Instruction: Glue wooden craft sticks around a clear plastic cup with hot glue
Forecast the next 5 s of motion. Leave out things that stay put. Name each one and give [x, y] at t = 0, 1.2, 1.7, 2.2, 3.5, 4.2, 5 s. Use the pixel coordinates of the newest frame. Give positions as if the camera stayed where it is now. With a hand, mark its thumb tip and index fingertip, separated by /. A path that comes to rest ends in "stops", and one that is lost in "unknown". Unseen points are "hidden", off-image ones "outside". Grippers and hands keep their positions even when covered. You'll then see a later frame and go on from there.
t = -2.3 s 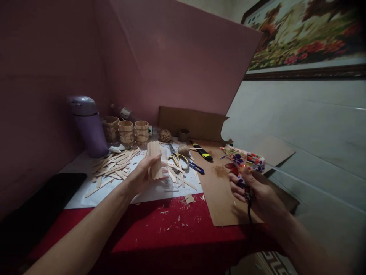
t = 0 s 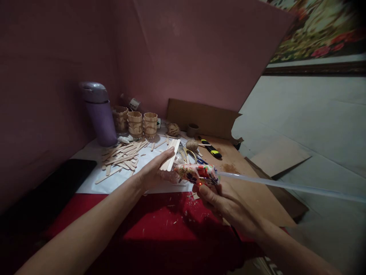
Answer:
clear plastic cup with craft sticks: [173, 159] [175, 161] [175, 161] [176, 162] [177, 163] stops
floral hot glue gun: [200, 173] [202, 172] [204, 170] [204, 168] [209, 164] [211, 163] [212, 162]
left hand: [176, 152]/[179, 154] [177, 152]/[180, 152] [177, 151]/[182, 152] [178, 153]/[184, 155] [180, 151]/[186, 167] stops
right hand: [196, 184]/[210, 201] [199, 183]/[211, 200] [200, 179]/[213, 200] [203, 178]/[215, 200] [207, 171]/[212, 193] [209, 172]/[211, 193] [209, 171]/[210, 191]

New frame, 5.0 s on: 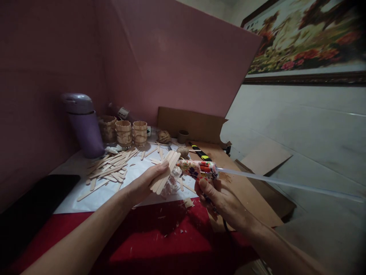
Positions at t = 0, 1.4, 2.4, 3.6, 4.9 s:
clear plastic cup with craft sticks: [168, 174] [168, 174] [168, 174] [168, 174] [150, 152]
floral hot glue gun: [201, 169] [202, 169] [202, 169] [203, 170] [233, 175]
left hand: [171, 162]/[174, 178] [170, 163]/[175, 178] [171, 161]/[178, 172] [169, 162]/[176, 175] [148, 142]/[155, 150]
right hand: [198, 178]/[200, 199] [199, 178]/[202, 197] [198, 178]/[200, 195] [201, 178]/[201, 198] [226, 175]/[224, 176]

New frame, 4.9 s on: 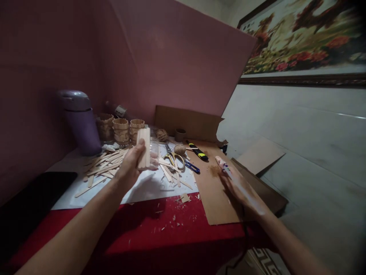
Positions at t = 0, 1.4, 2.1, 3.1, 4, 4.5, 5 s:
clear plastic cup with craft sticks: [147, 149] [145, 151] [162, 163] [164, 166] [165, 167] [158, 160] [155, 157]
floral hot glue gun: [228, 171] hidden [222, 176] stops
wooden craft stick: hidden [177, 145] [169, 165] [168, 171] [168, 168] [160, 159] [158, 156]
left hand: [145, 139]/[152, 147] [141, 142]/[154, 149] [164, 156]/[171, 162] [173, 165]/[171, 163] [175, 169]/[173, 163] [163, 159]/[164, 160] [162, 156]/[159, 158]
right hand: [221, 171]/[220, 173] [176, 135]/[178, 126] [173, 147]/[174, 145] [172, 150]/[173, 148] [169, 151]/[170, 149] [172, 162]/[168, 161] [165, 171]/[160, 165]

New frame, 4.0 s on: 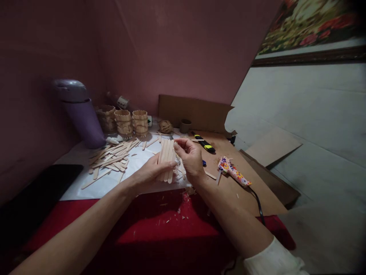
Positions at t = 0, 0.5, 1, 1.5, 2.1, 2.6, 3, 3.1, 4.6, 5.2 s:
clear plastic cup with craft sticks: [168, 160] [160, 152] [157, 150] [158, 150] [157, 149] [161, 151] [167, 157] [167, 157] [149, 148] [157, 151]
wooden craft stick: [172, 161] [163, 151] [160, 148] [162, 148] [161, 148] [166, 150] [171, 157] [172, 157] [153, 145] [161, 148]
left hand: [179, 162]/[176, 156] [166, 151]/[167, 152] [165, 148]/[162, 150] [166, 148]/[164, 148] [166, 148]/[162, 146] [170, 152]/[167, 148] [177, 160]/[174, 149] [176, 160]/[174, 148] [159, 147]/[155, 147] [160, 145]/[164, 146]
right hand: [173, 143]/[173, 141] [176, 155]/[171, 154] [168, 164]/[163, 158] [168, 164]/[164, 160] [174, 160]/[166, 154] [180, 152]/[172, 145] [180, 145]/[172, 136] [180, 145]/[173, 136] [170, 161]/[157, 151] [174, 160]/[161, 147]

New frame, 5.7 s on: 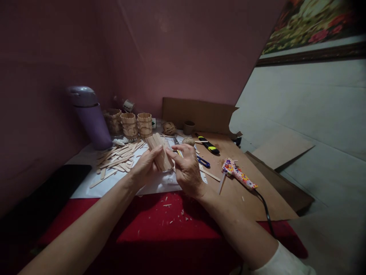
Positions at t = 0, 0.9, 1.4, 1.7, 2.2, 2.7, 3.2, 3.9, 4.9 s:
clear plastic cup with craft sticks: [160, 152] [154, 150] [153, 150] [152, 149] [147, 148] [149, 150] [149, 151] stops
wooden craft stick: [165, 150] [158, 147] [157, 147] [156, 147] [152, 144] [155, 151] [155, 151] [158, 153] [158, 152]
left hand: [166, 146]/[168, 147] [163, 146]/[161, 146] [162, 145]/[159, 145] [162, 144]/[159, 146] [160, 144]/[153, 142] [160, 155]/[146, 142] [157, 155]/[146, 138] [162, 157]/[148, 140] [164, 157]/[150, 142]
right hand: [176, 161]/[163, 148] [178, 161]/[164, 151] [176, 163]/[160, 155] [174, 164]/[160, 156] [178, 160]/[167, 151] [180, 157]/[171, 150] [180, 157]/[171, 152] stops

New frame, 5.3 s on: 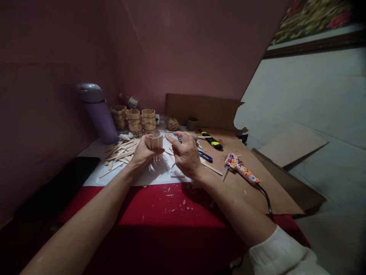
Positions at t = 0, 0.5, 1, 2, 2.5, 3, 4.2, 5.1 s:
clear plastic cup with craft sticks: [155, 147] [155, 147] [154, 147] [151, 142] [150, 141] [152, 141] [163, 142] [164, 141]
wooden craft stick: [161, 147] [161, 147] [160, 147] [157, 140] [154, 138] [156, 139] [168, 139] [170, 138]
left hand: [166, 151]/[155, 138] [166, 151]/[156, 139] [166, 151]/[158, 140] [162, 141]/[157, 138] [160, 137]/[158, 138] [161, 138]/[159, 138] [164, 137]/[163, 138] [165, 138]/[166, 138]
right hand: [174, 145]/[164, 135] [169, 145]/[158, 134] [170, 147]/[159, 135] [171, 150]/[161, 139] [172, 153]/[159, 145] [174, 153]/[160, 143] [163, 154]/[163, 144] [171, 148]/[164, 146]

